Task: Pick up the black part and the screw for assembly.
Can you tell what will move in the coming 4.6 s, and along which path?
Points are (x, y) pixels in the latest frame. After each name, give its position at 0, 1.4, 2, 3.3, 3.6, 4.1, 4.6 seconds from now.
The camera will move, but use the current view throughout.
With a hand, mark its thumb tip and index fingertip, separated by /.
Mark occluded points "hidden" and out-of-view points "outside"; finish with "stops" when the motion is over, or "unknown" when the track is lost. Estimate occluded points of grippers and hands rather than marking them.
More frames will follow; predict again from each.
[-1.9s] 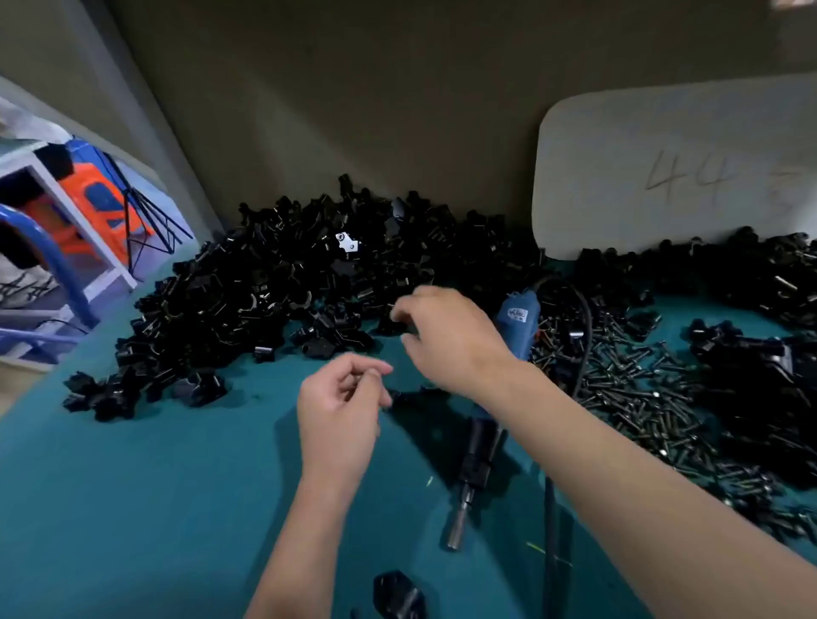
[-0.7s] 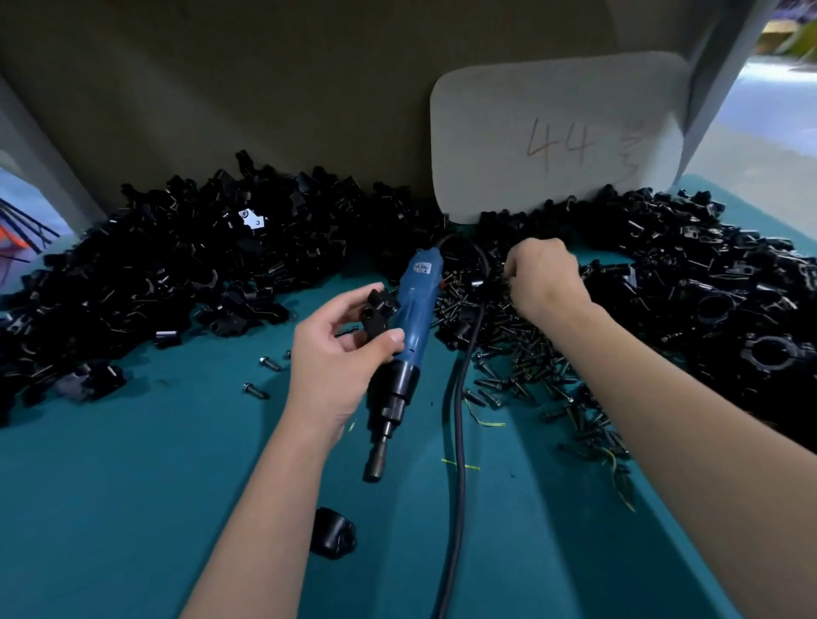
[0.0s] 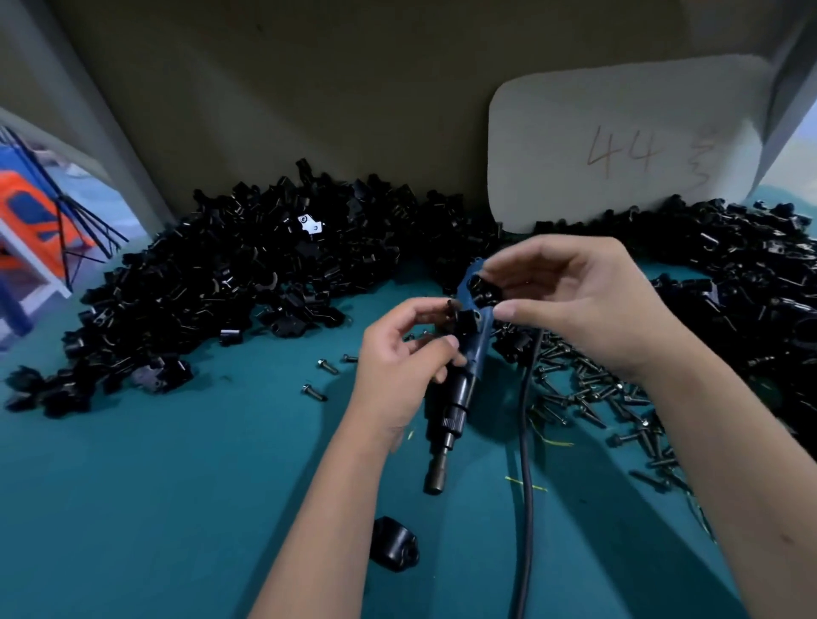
black curved clamp cap: (483, 288) (468, 309) (476, 312) (476, 319) (473, 317) (474, 318) (457, 317)
small metal screw: hidden hidden hidden hidden hidden (474, 298) (451, 312)
left hand: (457, 344)/(463, 308) (457, 323)/(460, 305) (466, 324)/(466, 307) (472, 329)/(464, 311) (471, 328)/(461, 312) (470, 330)/(464, 313) (457, 333)/(449, 316)
right hand: (496, 315)/(488, 271) (476, 326)/(474, 301) (512, 322)/(533, 344) (549, 350)/(539, 352) (521, 357)/(507, 350) (480, 293)/(483, 284) (462, 304)/(477, 318)

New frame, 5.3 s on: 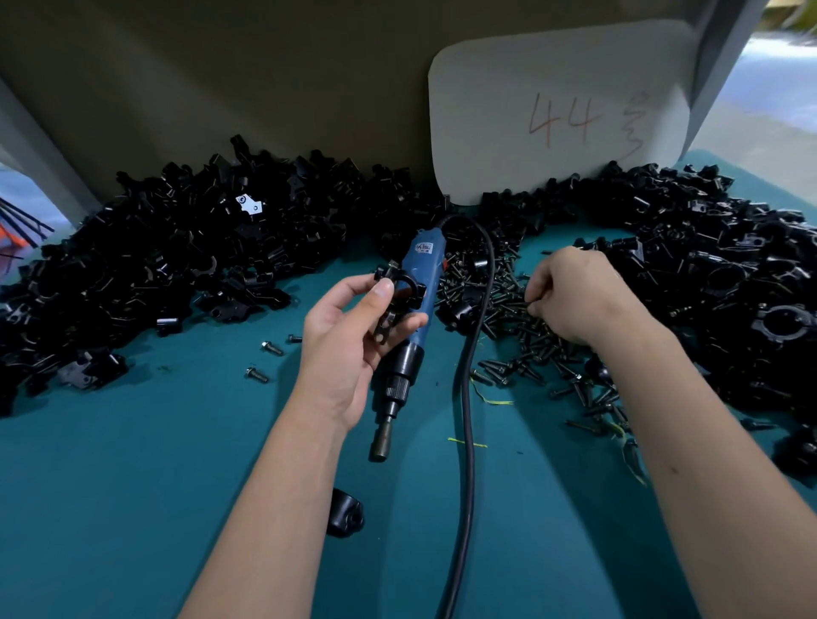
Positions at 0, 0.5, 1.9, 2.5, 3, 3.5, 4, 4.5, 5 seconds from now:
black clamp body with stem: (397, 300) (397, 296) (370, 292) (370, 290) (377, 290) (382, 292) (394, 298) (393, 302) (379, 305)
black curved clamp cap: (405, 281) (404, 281) (371, 271) (371, 272) (379, 272) (384, 278) (394, 283) (392, 290) (383, 291)
small metal screw: (388, 269) (388, 272) (354, 260) (355, 262) (363, 262) (369, 266) (370, 276) hidden hidden
small metal screw: hidden (432, 269) (392, 267) (392, 268) (405, 270) (401, 277) (387, 277) hidden hidden
left hand: (390, 288)/(388, 288) (420, 310)/(401, 286) (383, 293)/(380, 280) (386, 293)/(374, 282) (397, 296)/(376, 283) (401, 300)/(374, 285) (399, 298)/(388, 298) (410, 309)/(389, 302) (405, 306)/(386, 296)
right hand: (538, 304)/(530, 305) (434, 276)/(439, 259) (399, 252)/(384, 260) (394, 258)/(383, 267) (402, 256)/(391, 270) (395, 264)/(409, 282) (402, 265)/(398, 274) (394, 265)/(421, 306) (388, 267)/(422, 318)

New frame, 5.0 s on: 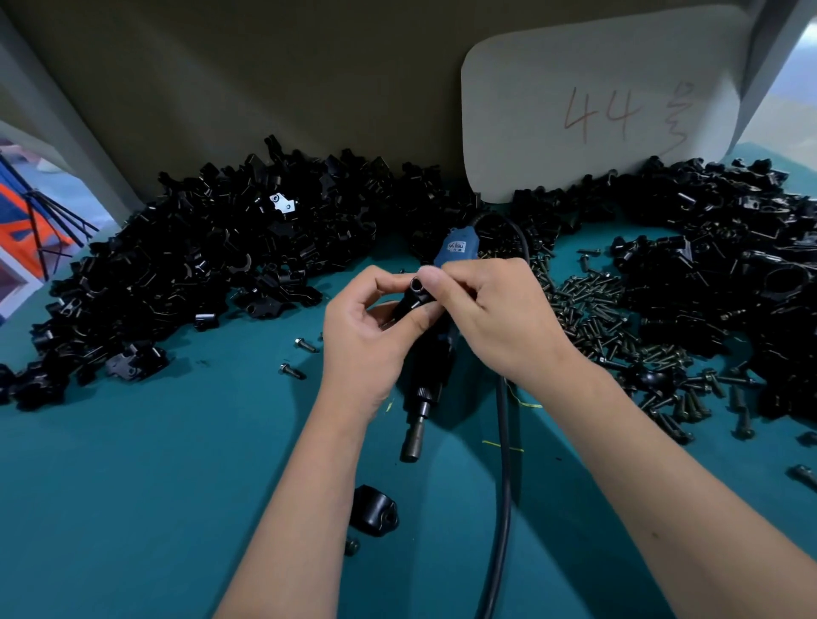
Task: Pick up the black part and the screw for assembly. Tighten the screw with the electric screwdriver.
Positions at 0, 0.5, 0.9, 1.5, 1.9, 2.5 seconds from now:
blue corded electric screwdriver: (437, 341) (438, 340) (494, 246) (563, 240) stops
black clamp body with stem: (414, 304) (370, 316) (376, 322) (402, 365) (406, 369) (409, 369)
black curved clamp cap: (419, 290) (375, 296) (380, 303) (412, 358) (414, 364) (417, 363)
left hand: (440, 305)/(421, 294) (361, 269)/(371, 286) (368, 285)/(380, 313) (410, 345)/(398, 354) (415, 344)/(410, 352) (425, 337)/(412, 352)
right hand: (423, 266)/(458, 317) (398, 310)/(468, 265) (473, 212)/(487, 218) (573, 152)/(562, 193) (586, 161)/(578, 194) (573, 171)/(571, 190)

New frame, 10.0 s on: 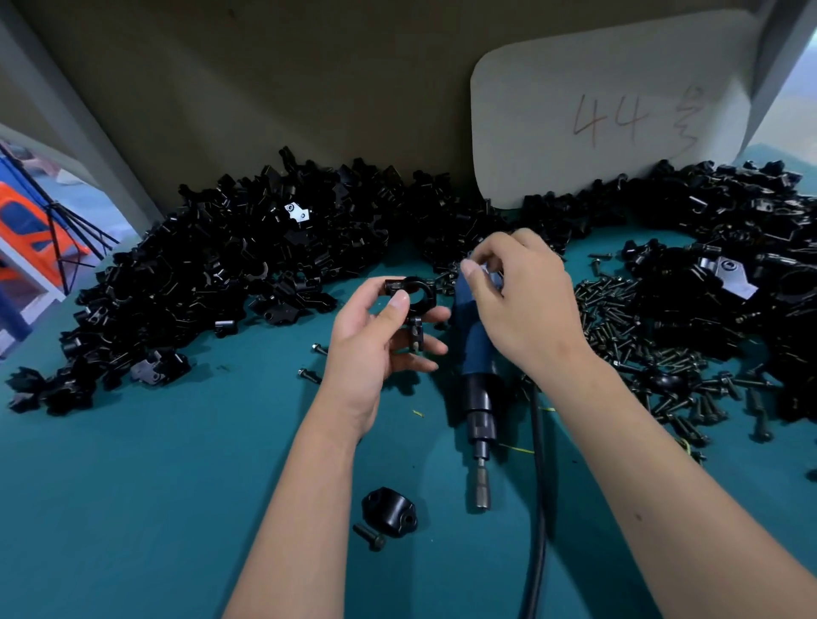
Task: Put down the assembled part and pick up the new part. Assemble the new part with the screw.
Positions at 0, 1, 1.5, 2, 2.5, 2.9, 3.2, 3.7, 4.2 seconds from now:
black clamp body with stem: hidden hidden hidden hidden (530, 204) (410, 267) (419, 259) (457, 259) (444, 253)
black curved clamp cap: hidden hidden hidden hidden hidden hidden (391, 315) (434, 296) (407, 296)
left hand: (406, 292)/(421, 290) (813, 269)/(786, 187) (593, 247)/(574, 232) (518, 242)/(505, 229) (460, 223)/(463, 211) (348, 311)/(337, 296) (397, 310)/(395, 291) (437, 322)/(433, 267) (414, 292)/(417, 268)
right hand: (467, 262)/(473, 270) outside (627, 213)/(600, 213) (569, 244)/(569, 235) (530, 198)/(530, 203) (379, 274)/(401, 268) (399, 260)/(407, 267) (463, 257)/(445, 229) (455, 262)/(442, 227)

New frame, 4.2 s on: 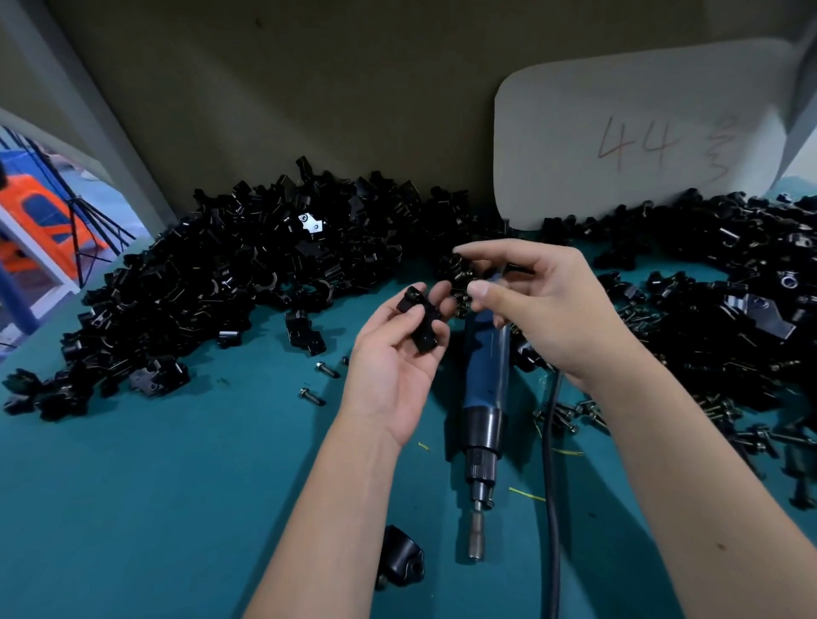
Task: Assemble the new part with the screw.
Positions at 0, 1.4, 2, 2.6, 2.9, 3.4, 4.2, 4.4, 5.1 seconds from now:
black clamp body with stem: (461, 278) (446, 308) (439, 318) (476, 323) (473, 318) (475, 318) (475, 321) (478, 314) (470, 318)
black curved clamp cap: (419, 319) (445, 296) (447, 297) (488, 306) (485, 303) (478, 305) (477, 313) (484, 303) (480, 304)
small metal screw: hidden hidden hidden hidden (574, 322) (475, 300) (468, 308) (470, 298) (460, 291)
left hand: (426, 316)/(430, 291) (457, 333)/(437, 292) (430, 307)/(429, 297) (479, 321)/(470, 301) (475, 321)/(462, 301) (491, 331)/(470, 307) (487, 325)/(473, 305) (484, 320)/(472, 302) (473, 310)/(461, 302)
right hand: (472, 288)/(460, 251) (456, 318)/(450, 288) (440, 317)/(460, 305) (590, 338)/(573, 319) (567, 316)/(578, 320) (481, 301)/(484, 297) (459, 287)/(502, 329) (497, 246)/(531, 313) (585, 288)/(577, 294)

